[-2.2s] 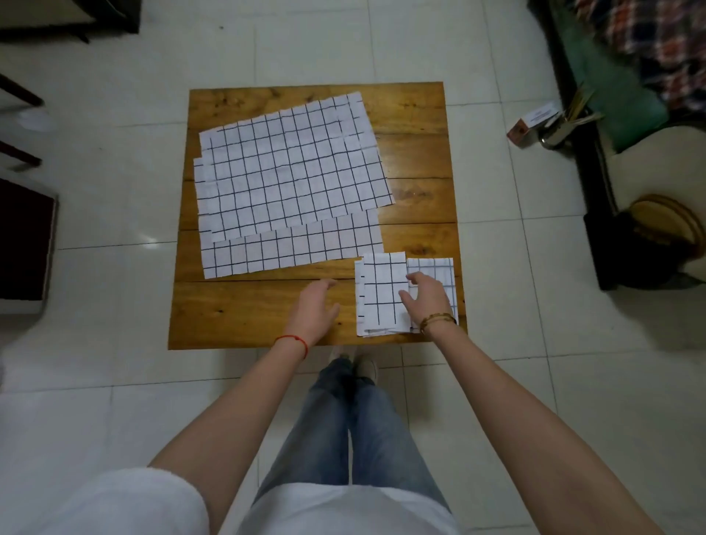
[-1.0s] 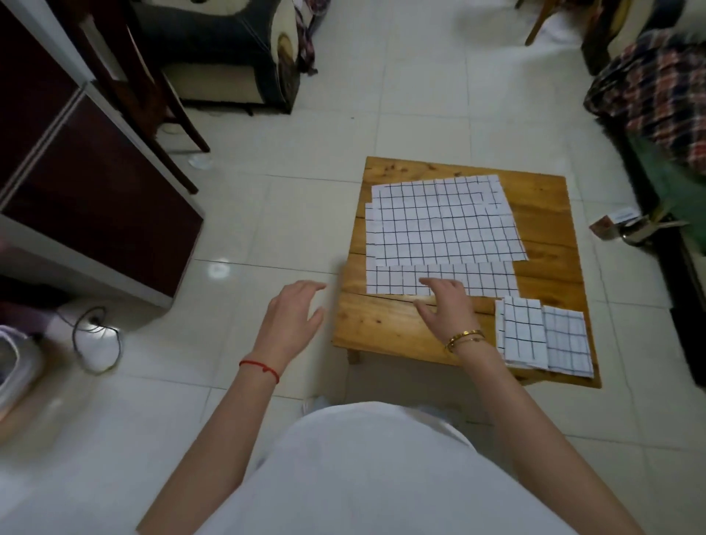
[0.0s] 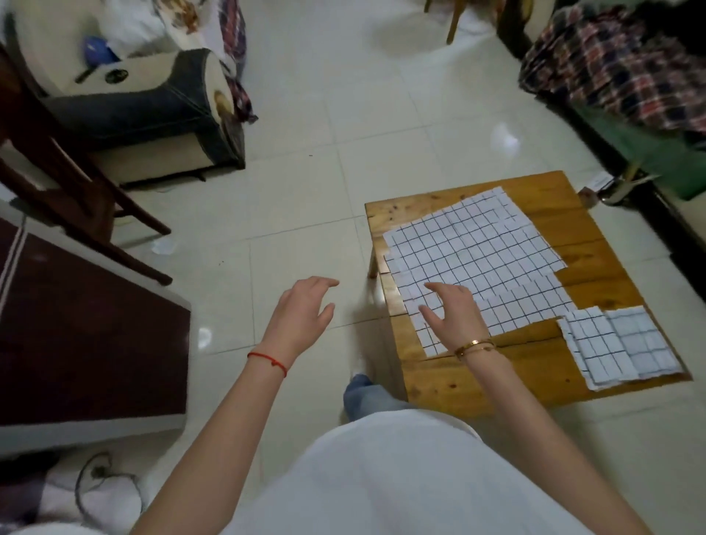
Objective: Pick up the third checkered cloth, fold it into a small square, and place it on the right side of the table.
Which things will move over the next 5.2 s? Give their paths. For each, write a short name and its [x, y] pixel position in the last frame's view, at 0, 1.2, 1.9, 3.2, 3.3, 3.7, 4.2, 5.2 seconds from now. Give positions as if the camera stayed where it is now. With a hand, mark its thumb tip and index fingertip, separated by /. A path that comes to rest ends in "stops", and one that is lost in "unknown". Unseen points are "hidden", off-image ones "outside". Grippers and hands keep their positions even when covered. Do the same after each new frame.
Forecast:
white checkered cloth: [469, 249] [469, 249] [469, 249] [465, 247] [466, 246] [475, 226] [492, 212] [464, 242]
left hand: [330, 304]/[334, 281] [407, 187]/[428, 186] [394, 231]/[407, 229] [405, 227]/[408, 227] [408, 224]/[413, 222] [430, 188]/[436, 188] [480, 131]/[473, 135] [501, 153]/[495, 159]
right hand: [421, 303]/[427, 282] [458, 266]/[475, 268] [423, 295]/[438, 293] [439, 296]/[439, 294] [442, 299]/[448, 288] [482, 267]/[481, 260] [547, 212]/[544, 215] [559, 231]/[565, 238]

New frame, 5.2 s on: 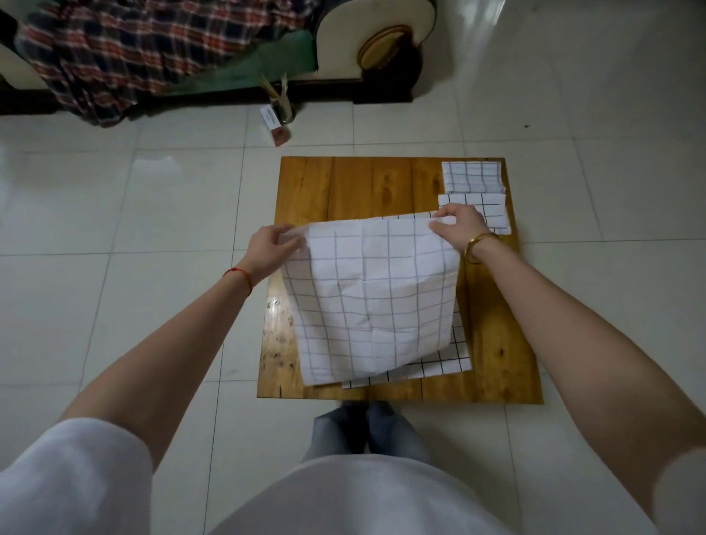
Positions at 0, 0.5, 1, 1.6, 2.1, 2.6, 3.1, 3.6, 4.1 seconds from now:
white checkered cloth: [370, 298] [363, 277] [358, 260] [355, 266] [353, 285] [350, 289] [351, 291] stops
left hand: [306, 236]/[302, 241] [313, 211]/[312, 214] [313, 199]/[314, 199] [304, 262]/[308, 258] [301, 323]/[308, 318] [306, 311]/[304, 307] [305, 262]/[305, 253] [306, 259]/[300, 255] [305, 254]/[301, 252]
right hand: [432, 220]/[433, 215] [423, 204]/[424, 204] [421, 189]/[421, 192] [414, 252]/[411, 252] [407, 324]/[405, 321] [400, 297]/[405, 298] [405, 252]/[407, 249] [407, 252]/[407, 250] [411, 251]/[411, 248]

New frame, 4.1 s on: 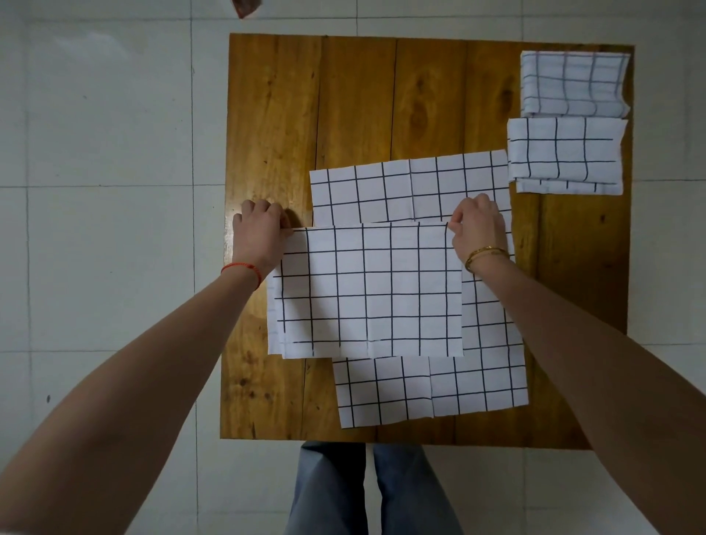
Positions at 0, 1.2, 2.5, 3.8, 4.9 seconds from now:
white checkered cloth: [366, 290] [370, 284] [412, 293] stops
left hand: [283, 225]/[277, 219] [302, 259]/[280, 239] [430, 277]/[410, 229] [372, 269]/[373, 222] [352, 351]/[363, 335]
right hand: [457, 221]/[456, 216] [385, 248]/[376, 225] [453, 222]/[437, 249] [438, 258]/[439, 223] [431, 266]/[415, 234]

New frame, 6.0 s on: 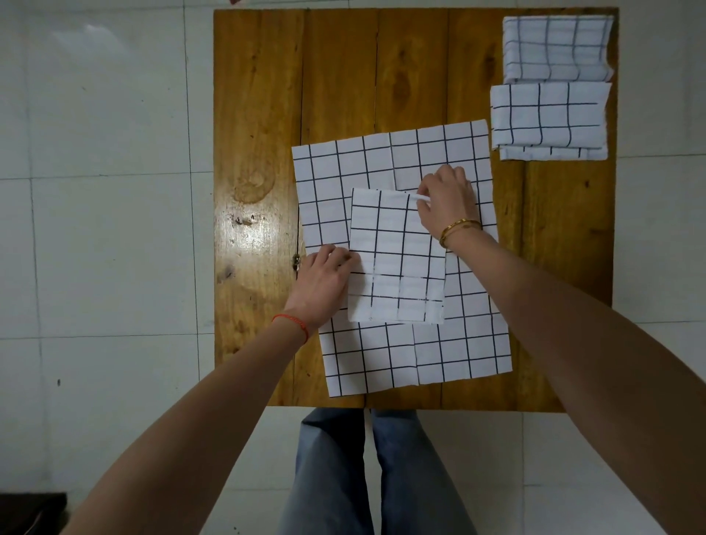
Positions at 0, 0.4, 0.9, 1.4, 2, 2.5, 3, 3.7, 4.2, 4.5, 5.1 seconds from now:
white checkered cloth: [397, 257] [399, 271] [399, 290] [398, 291] [397, 291] [399, 290] [400, 293] [398, 291] [403, 297] [396, 301] [391, 294]
left hand: [338, 280]/[353, 258] [331, 289]/[351, 261] [327, 277]/[345, 262] [361, 298]/[363, 261] [344, 308]/[354, 273] [342, 334]/[355, 309] [349, 317]/[351, 308] [354, 307]/[354, 306] [357, 306]/[352, 302] [347, 302]/[342, 300] [355, 292]/[355, 294]
right hand: [422, 197]/[422, 190] [429, 222]/[426, 219] [426, 325]/[421, 312] [391, 295]/[389, 259] [430, 296]/[436, 259] [417, 349]/[402, 320] [447, 290]/[444, 279] [426, 262]/[427, 259] [428, 276]/[419, 268] [419, 287]/[415, 278] [424, 283]/[417, 276]

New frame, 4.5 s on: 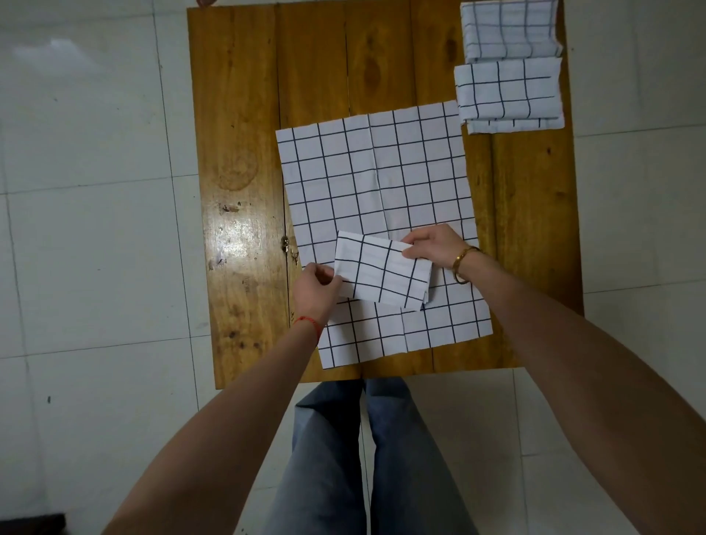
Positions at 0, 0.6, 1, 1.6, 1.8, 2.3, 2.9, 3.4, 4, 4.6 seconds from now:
white checkered cloth: [383, 270] [377, 260] [397, 286] [548, 396] [629, 437] outside outside outside [656, 95] [517, 146]
left hand: [337, 276]/[332, 275] [343, 262]/[343, 265] [356, 283]/[356, 280] [531, 411]/[544, 377] [642, 466]/[660, 421] outside outside outside outside/[657, 113] [562, 155]/[513, 169]
right hand: [404, 255]/[399, 247] [407, 247]/[400, 241] [435, 288]/[430, 284] [610, 436]/[628, 470] [689, 502]/[669, 488] outside outside outside outside [533, 102]/[530, 105]

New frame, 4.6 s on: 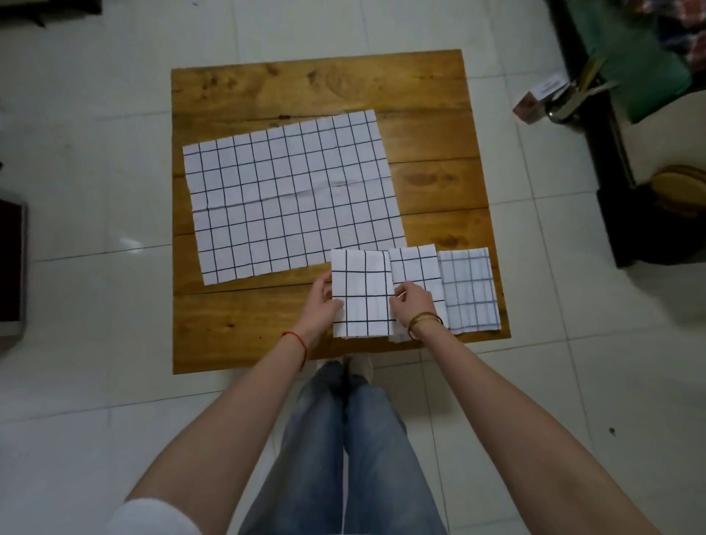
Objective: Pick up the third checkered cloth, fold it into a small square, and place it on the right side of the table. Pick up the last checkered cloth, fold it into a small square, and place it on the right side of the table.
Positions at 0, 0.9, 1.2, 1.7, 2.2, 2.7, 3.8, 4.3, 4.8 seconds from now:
left hand: [341, 305]/[333, 274] [330, 314]/[319, 283] [292, 323]/[289, 288] [168, 362]/[173, 317] outside outside [72, 71]/[115, 79] [138, 122]/[166, 130] [176, 159]/[201, 159]
right hand: [396, 296]/[394, 295] [392, 294]/[392, 294] [388, 296]/[391, 285] [324, 314]/[329, 293] [140, 329]/[161, 302] [82, 304]/[112, 281] [144, 204]/[178, 205] [163, 240]/[186, 241] [198, 249]/[219, 254]

